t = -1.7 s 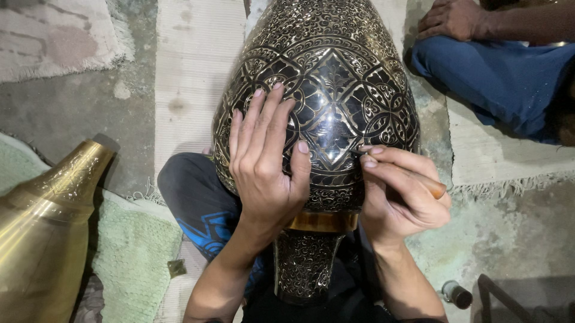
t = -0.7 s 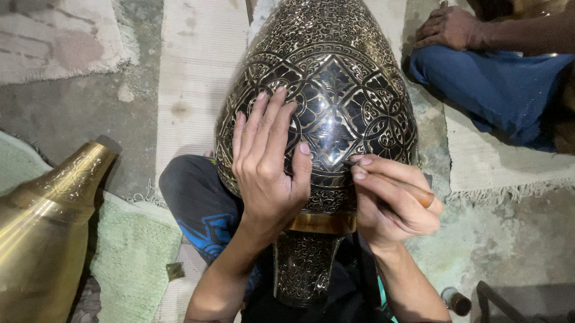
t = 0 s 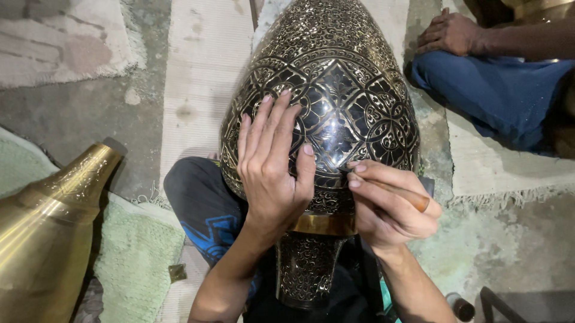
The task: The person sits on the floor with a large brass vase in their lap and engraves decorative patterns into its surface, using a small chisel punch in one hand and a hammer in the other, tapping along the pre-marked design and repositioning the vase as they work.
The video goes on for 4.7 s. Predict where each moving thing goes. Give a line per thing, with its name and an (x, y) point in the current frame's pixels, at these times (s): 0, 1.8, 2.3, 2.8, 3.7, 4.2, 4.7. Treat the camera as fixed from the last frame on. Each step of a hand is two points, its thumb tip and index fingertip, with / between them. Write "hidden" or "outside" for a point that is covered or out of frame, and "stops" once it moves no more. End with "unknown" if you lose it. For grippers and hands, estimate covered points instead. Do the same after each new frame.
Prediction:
black and gold engraved vase: (319, 133) hidden hidden hidden (312, 132) (307, 129) (304, 129)
wooden-handled engraving chisel: (387, 187) (438, 161) (435, 160) (423, 149) (339, 82) (311, 70) (315, 72)
right hand: (352, 171)/(357, 178) (419, 162)/(427, 165) (414, 159)/(423, 162) (389, 147)/(395, 151) (316, 109)/(309, 99) (293, 96)/(286, 89) (296, 96)/(289, 91)

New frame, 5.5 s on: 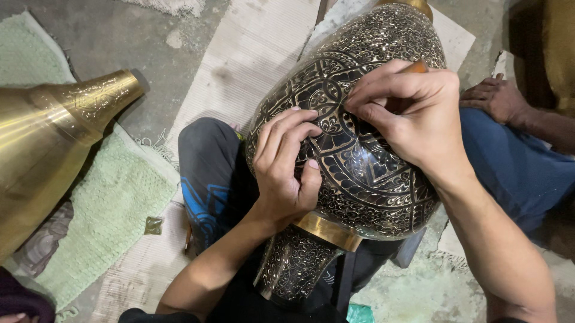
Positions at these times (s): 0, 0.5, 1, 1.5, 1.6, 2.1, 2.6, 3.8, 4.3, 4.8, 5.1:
wooden-handled engraving chisel: (385, 89) (384, 91) (385, 93) (387, 94) (387, 94) (390, 95) (391, 96) (380, 68) (386, 70) stops
right hand: (356, 107)/(352, 100) (359, 110)/(355, 109) (361, 113)/(357, 114) (368, 117)/(361, 117) (371, 118)/(361, 118) (379, 119)/(367, 119) (379, 121)/(365, 119) (351, 95)/(350, 85) (355, 96)/(355, 87) (360, 97)/(361, 91) (358, 96)/(358, 87)

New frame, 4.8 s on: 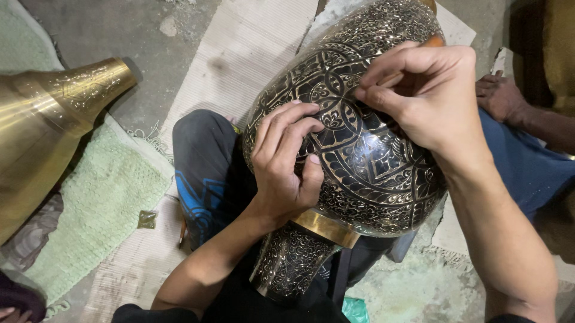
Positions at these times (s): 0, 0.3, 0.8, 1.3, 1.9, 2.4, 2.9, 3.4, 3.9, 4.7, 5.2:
wooden-handled engraving chisel: (397, 67) (393, 66) (401, 72) (406, 79) (410, 88) (415, 95) (418, 99) (419, 107) (419, 111) (417, 114) (415, 115)
right hand: (362, 90)/(363, 84) (359, 90)/(360, 81) (366, 95)/(369, 95) (376, 103)/(373, 102) (380, 104)/(376, 105) (384, 113)/(380, 106) (387, 112)/(382, 113) (386, 116)/(383, 117) (384, 123)/(382, 118) (378, 127)/(378, 124) (381, 128)/(382, 127)

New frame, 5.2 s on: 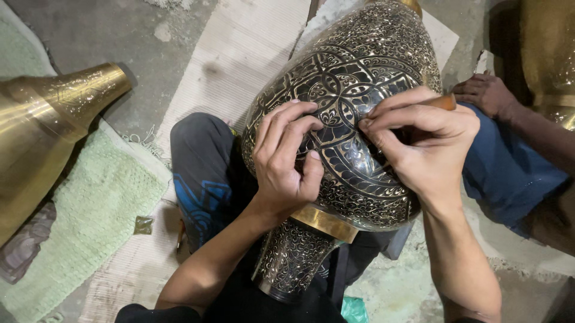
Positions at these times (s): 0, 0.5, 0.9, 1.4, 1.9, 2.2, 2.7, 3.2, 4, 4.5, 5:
black and gold engraved vase: (339, 128) (342, 132) (340, 131) (342, 132) (353, 134) (359, 137) (357, 138) (358, 139) (359, 141) (362, 142) (364, 142)
wooden-handled engraving chisel: (407, 112) (466, 192) (441, 185) (429, 192) (471, 179) (433, 163) (405, 151) (407, 156) (410, 159) (412, 164) (415, 170)
left hand: (311, 150)/(317, 123) (261, 50)/(281, 56) (284, 55)/(295, 69) (289, 53)/(299, 72) (269, 92)/(261, 73) (322, 144)/(314, 109) (323, 142)/(315, 110) (325, 142)/(315, 111) (325, 143)/(314, 111) stops
right hand: (376, 125)/(377, 124) (507, 170)/(476, 178) (473, 169)/(449, 172) (450, 169)/(431, 172) (468, 172)/(478, 167) (399, 175)/(413, 162) (379, 162)/(380, 157) (380, 167)/(379, 163) (382, 173)/(381, 168) (384, 179)/(382, 175) (387, 186)/(385, 183)

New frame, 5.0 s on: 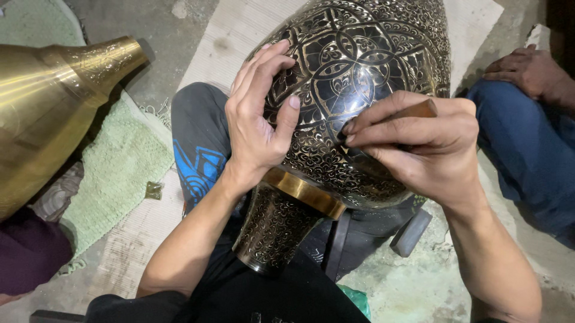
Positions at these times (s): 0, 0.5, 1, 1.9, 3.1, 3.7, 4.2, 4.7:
black and gold engraved vase: (344, 97) (346, 99) (349, 102) (352, 108) (354, 110) (354, 111) (354, 109) (348, 101)
wooden-handled engraving chisel: (390, 121) (390, 126) (393, 130) (396, 138) (395, 143) (399, 146) (401, 148) (427, 103)
left hand: (298, 94)/(287, 62) (296, 94)/(285, 62) (295, 94)/(284, 62) (290, 95)/(280, 64) (286, 96)/(277, 63) (286, 96)/(275, 62) (288, 95)/(277, 61) (293, 96)/(283, 63)
right hand: (361, 142)/(354, 134) (364, 146)/(354, 140) (369, 149)/(357, 144) (380, 160)/(362, 157) (376, 166)/(365, 165) (377, 170)/(368, 171) (389, 172)/(372, 172) (385, 113)/(396, 101)

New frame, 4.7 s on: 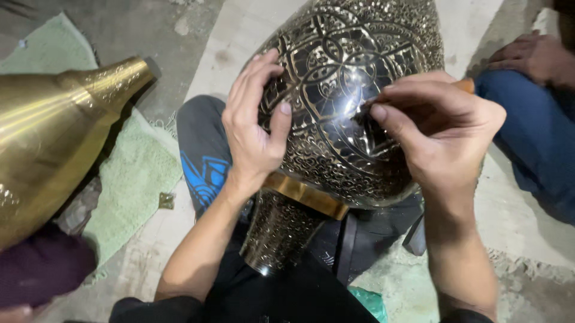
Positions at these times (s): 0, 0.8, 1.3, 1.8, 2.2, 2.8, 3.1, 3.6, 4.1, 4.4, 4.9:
black and gold engraved vase: (341, 100) (310, 91) (311, 92) stops
wooden-handled engraving chisel: (416, 97) (365, 68) (366, 72) (367, 74) (367, 73) (369, 74) (368, 74) (370, 79) (372, 83) (373, 83) (379, 91)
left hand: (287, 100)/(277, 70) (303, 112)/(295, 72) stops
right hand: (376, 110)/(385, 97) (337, 81)/(331, 71) (341, 86)/(332, 78) (345, 90)/(335, 81) (347, 91)/(336, 82) (348, 93)/(337, 85) (345, 91)/(335, 84) (346, 98)/(338, 90) (347, 101)/(341, 94) (349, 102)/(343, 95) (355, 110)/(349, 103)

